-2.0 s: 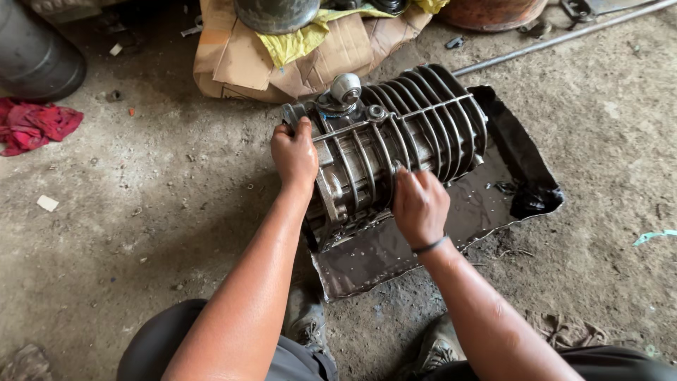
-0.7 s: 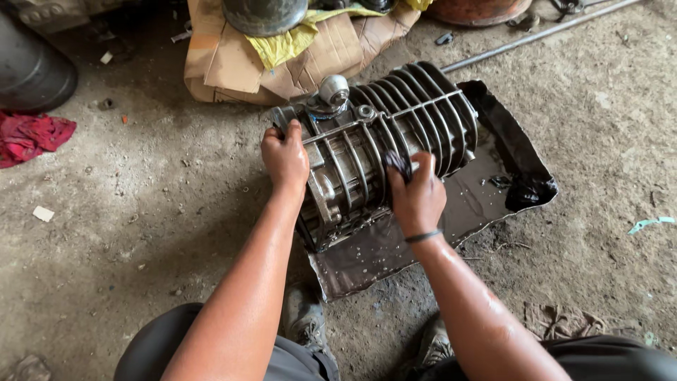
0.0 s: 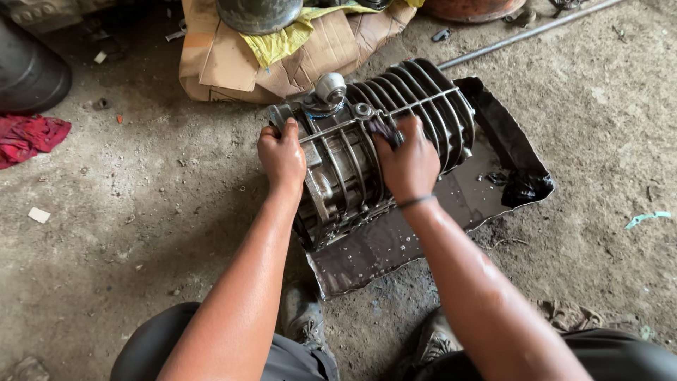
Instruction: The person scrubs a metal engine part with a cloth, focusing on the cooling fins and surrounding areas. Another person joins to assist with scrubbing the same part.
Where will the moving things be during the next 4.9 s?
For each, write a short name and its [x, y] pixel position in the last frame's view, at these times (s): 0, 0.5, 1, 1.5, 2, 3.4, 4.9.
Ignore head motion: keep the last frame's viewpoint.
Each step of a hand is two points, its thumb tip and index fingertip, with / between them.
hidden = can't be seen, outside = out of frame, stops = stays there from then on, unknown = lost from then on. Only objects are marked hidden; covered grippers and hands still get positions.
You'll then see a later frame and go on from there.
small dark wet rag: [385, 130] [393, 159] [396, 166] [395, 168] [388, 148] [397, 224] [405, 138]
right hand: [381, 136]/[403, 126] [390, 162]/[416, 155] [394, 168]/[417, 163] [391, 173]/[412, 169] [388, 157]/[407, 153] [392, 239]/[391, 228] [391, 124]/[395, 111]

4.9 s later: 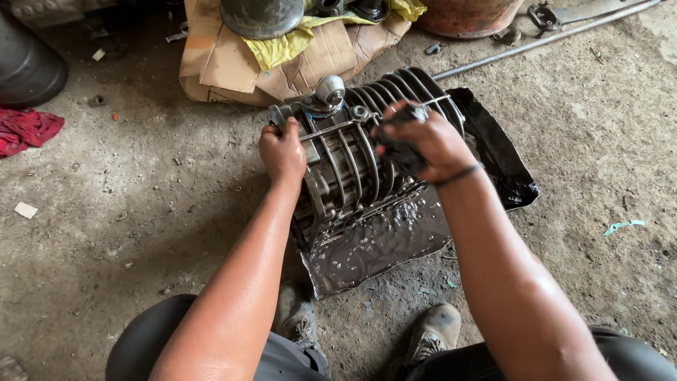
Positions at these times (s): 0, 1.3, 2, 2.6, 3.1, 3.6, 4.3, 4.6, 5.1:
small dark wet rag: [402, 143] [381, 170] [371, 132] [375, 135] [388, 180] [373, 130] [379, 145] [374, 128] hidden
right hand: [390, 129]/[393, 118] [373, 175]/[380, 156] [368, 142]/[374, 128] [379, 153]/[382, 133] [385, 193]/[391, 180] [370, 149]/[378, 139] [377, 147]/[381, 148] [364, 136]/[374, 138] [369, 131]/[371, 132]

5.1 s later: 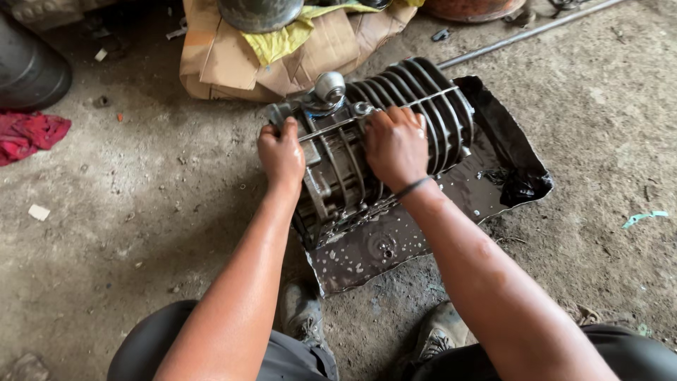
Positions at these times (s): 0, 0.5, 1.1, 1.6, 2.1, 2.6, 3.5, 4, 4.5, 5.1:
small dark wet rag: hidden hidden hidden [357, 107] [354, 95] [354, 100] [385, 89] [369, 102] [357, 88] [407, 181]
right hand: [371, 128]/[374, 128] [387, 170]/[387, 163] [379, 152]/[388, 151] [349, 114]/[356, 105] [354, 97]/[371, 89] [358, 108]/[360, 100] [388, 95]/[395, 107] [375, 106]/[382, 103] [352, 94]/[353, 86] [403, 172]/[405, 173]

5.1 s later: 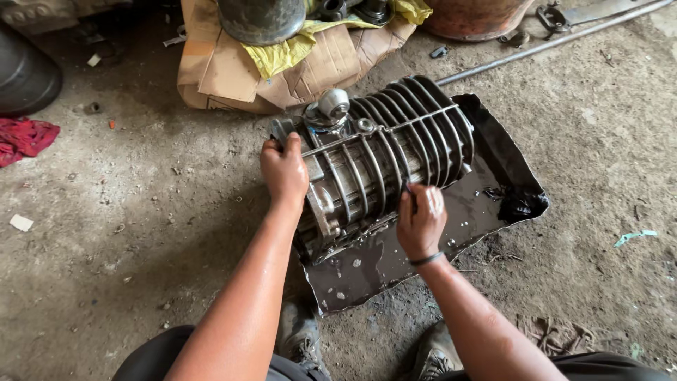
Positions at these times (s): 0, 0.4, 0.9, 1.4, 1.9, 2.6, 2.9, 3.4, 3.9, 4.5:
small dark wet rag: [411, 197] [375, 124] [421, 174] [407, 142] [405, 151] [403, 163] [402, 168] hidden hidden hidden
left hand: [294, 134]/[296, 149] [293, 134]/[295, 146] [289, 134]/[293, 143] [287, 135]/[288, 143] [285, 134]/[289, 143] [285, 132]/[287, 141] [287, 137]/[290, 146] [289, 133]/[293, 146] [285, 131]/[289, 138] [284, 129]/[286, 138]
right hand: [407, 188]/[409, 189] [377, 135]/[376, 127] [417, 179]/[423, 175] [399, 159]/[393, 146] [395, 145]/[385, 141] [392, 140]/[381, 135] [404, 183]/[397, 166] [404, 162]/[393, 148] [407, 183]/[403, 170] [401, 162]/[393, 151]

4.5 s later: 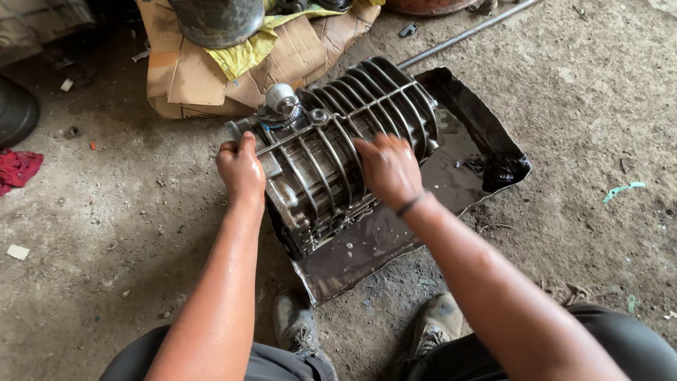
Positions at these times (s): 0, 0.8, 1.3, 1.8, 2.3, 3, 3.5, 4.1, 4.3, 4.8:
small dark wet rag: hidden hidden [374, 198] [376, 193] [379, 188] [379, 184] [373, 195] [370, 195] [374, 185] [373, 188]
right hand: [366, 151]/[357, 141] [376, 175]/[370, 161] [377, 206]/[374, 200] [374, 198]/[370, 183] [375, 188]/[379, 183] [374, 189]/[377, 184] [372, 192]/[374, 189] [372, 189]/[375, 185] [374, 192]/[375, 191] [373, 188]/[374, 180]

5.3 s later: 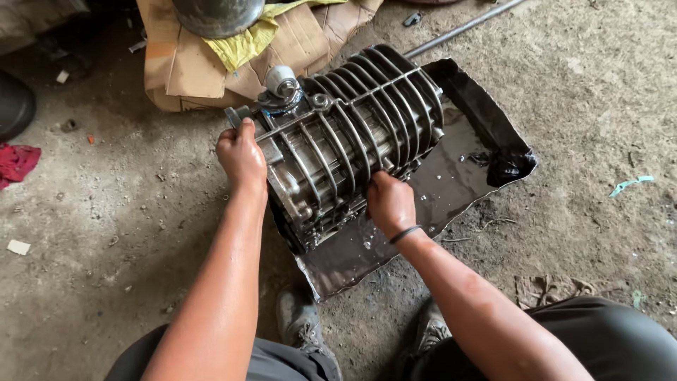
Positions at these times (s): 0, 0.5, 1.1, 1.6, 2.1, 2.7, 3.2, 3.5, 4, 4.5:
small dark wet rag: [372, 185] [376, 170] [374, 165] [371, 186] [375, 182] [378, 173] [375, 167] [373, 188] [392, 216] [382, 222]
right hand: [375, 183]/[376, 181] [375, 185]/[377, 184] [373, 178]/[375, 175] [373, 183]/[373, 179] [373, 182]/[377, 180] [375, 178]/[380, 175] [374, 178]/[378, 176] [374, 196]/[380, 190] [394, 221]/[395, 213] [382, 228]/[380, 220]

